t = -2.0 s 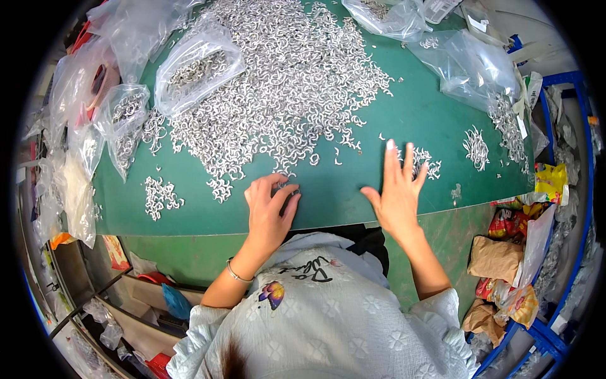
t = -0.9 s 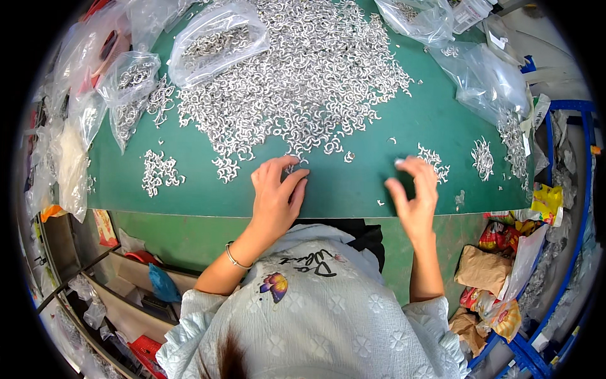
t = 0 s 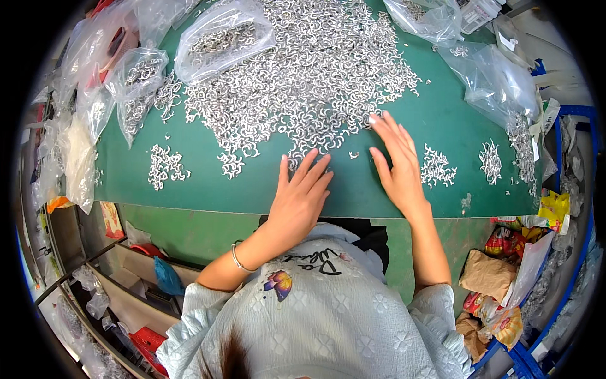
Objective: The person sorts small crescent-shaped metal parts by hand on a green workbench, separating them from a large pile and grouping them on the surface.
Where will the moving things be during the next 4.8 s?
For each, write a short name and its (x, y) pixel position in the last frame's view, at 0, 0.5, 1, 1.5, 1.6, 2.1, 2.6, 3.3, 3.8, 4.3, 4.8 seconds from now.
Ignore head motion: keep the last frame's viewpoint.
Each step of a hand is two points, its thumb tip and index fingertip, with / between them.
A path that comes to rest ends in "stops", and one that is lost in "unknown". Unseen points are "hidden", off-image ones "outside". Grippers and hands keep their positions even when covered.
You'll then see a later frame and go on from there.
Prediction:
left hand: (321, 194)/(330, 175) (320, 192)/(329, 173) (325, 185)/(335, 166) (340, 170)/(354, 141) (333, 174)/(348, 147) (307, 194)/(323, 167) (315, 195)/(323, 173) (315, 198)/(321, 179) (301, 191)/(307, 175) (294, 193)/(304, 177) (302, 199)/(322, 178)
right hand: (373, 148)/(372, 122) (358, 188)/(358, 152) (344, 211)/(348, 171) (360, 189)/(375, 149) (357, 188)/(369, 149) (359, 191)/(376, 152) (336, 201)/(342, 163) (339, 219)/(348, 178) (335, 222)/(342, 181) (323, 216)/(329, 173) (327, 220)/(332, 176)

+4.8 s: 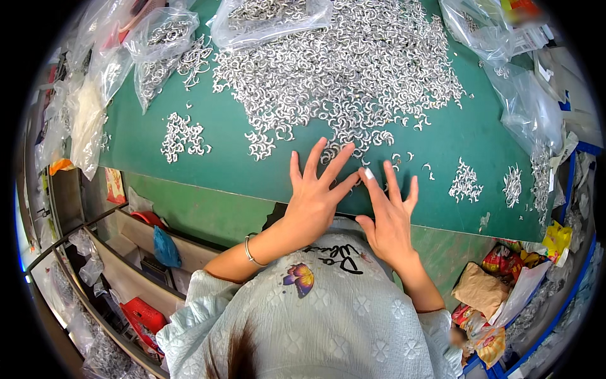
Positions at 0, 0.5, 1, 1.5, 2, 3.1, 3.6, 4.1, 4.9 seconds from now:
small silver crescent-shaped metal part: hidden hidden hidden hidden hidden (347, 189) (347, 189) (347, 189) (359, 179)
left hand: (328, 192)/(353, 174) (319, 195)/(348, 182) (327, 198)/(351, 184) (316, 206)/(332, 190) outside (330, 182)/(337, 160) (322, 191)/(331, 176) (329, 192)/(338, 175) (350, 182)/(356, 169)
right hand: (351, 217)/(366, 174) (370, 222)/(382, 181) (383, 225)/(408, 190) (344, 193)/(358, 149) (367, 193)/(372, 158) (353, 199)/(376, 160) (362, 203)/(384, 164) (348, 204)/(361, 163) (369, 198)/(381, 172)

